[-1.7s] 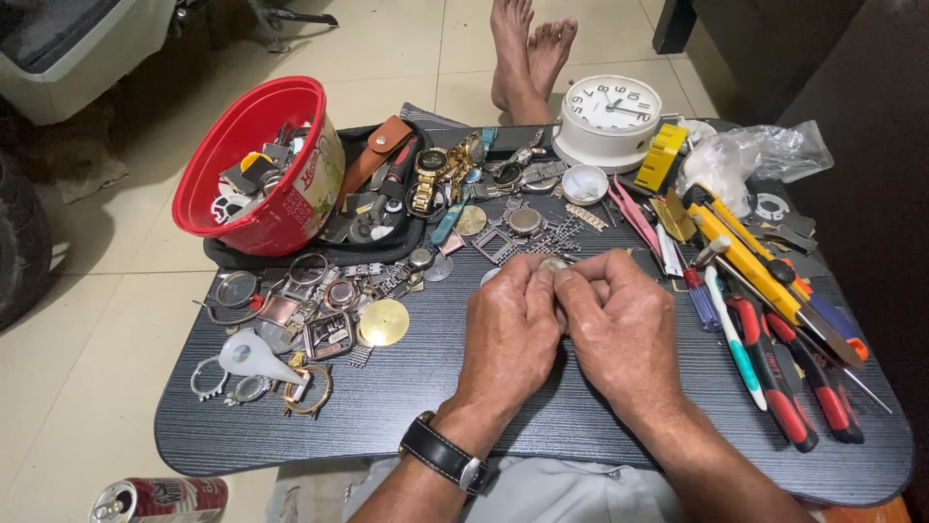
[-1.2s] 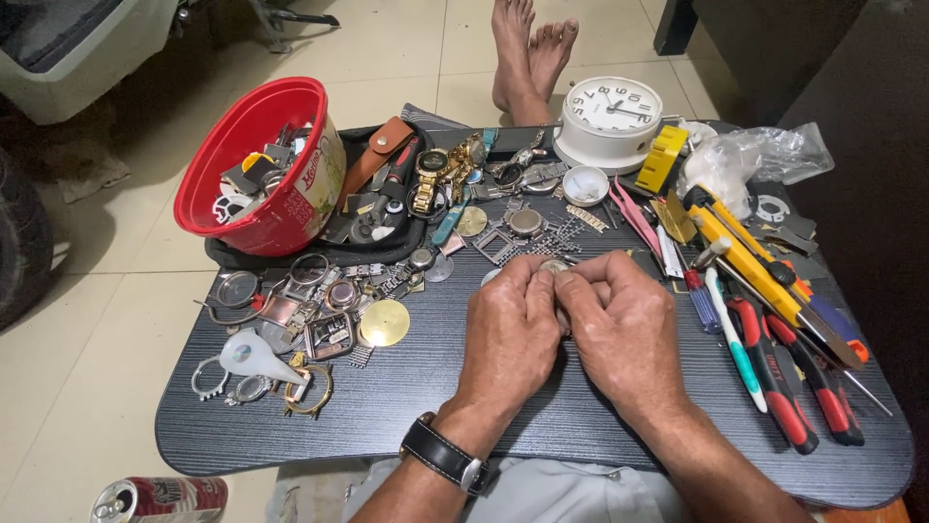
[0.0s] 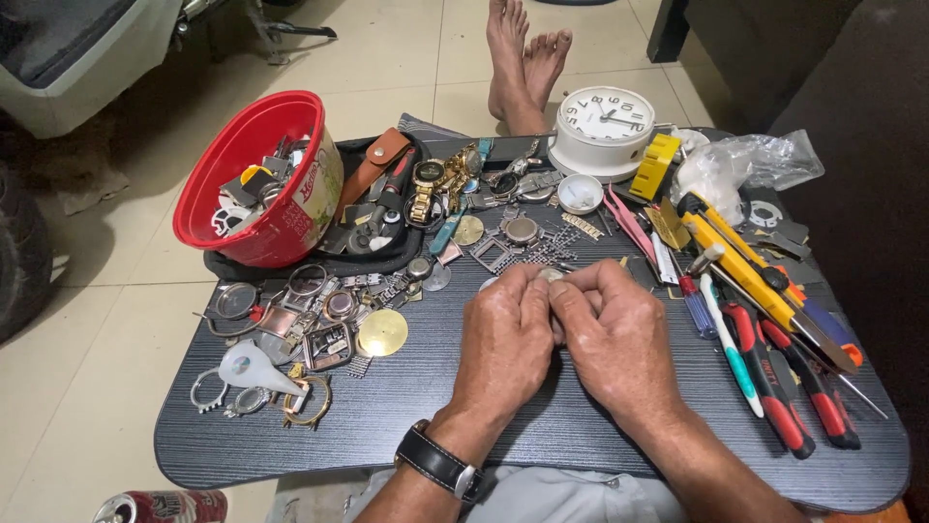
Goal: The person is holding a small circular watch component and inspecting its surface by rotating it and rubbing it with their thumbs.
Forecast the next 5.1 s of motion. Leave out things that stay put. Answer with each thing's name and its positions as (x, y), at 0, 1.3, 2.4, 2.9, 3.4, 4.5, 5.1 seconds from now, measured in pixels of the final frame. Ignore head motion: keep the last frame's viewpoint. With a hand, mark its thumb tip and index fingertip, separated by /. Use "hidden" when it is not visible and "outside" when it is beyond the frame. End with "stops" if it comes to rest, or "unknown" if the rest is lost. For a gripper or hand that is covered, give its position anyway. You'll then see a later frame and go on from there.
small round silver watch component: (550, 279) (533, 271) (543, 276) stops
left hand: (533, 280)/(557, 280) (525, 273)/(536, 264) stops

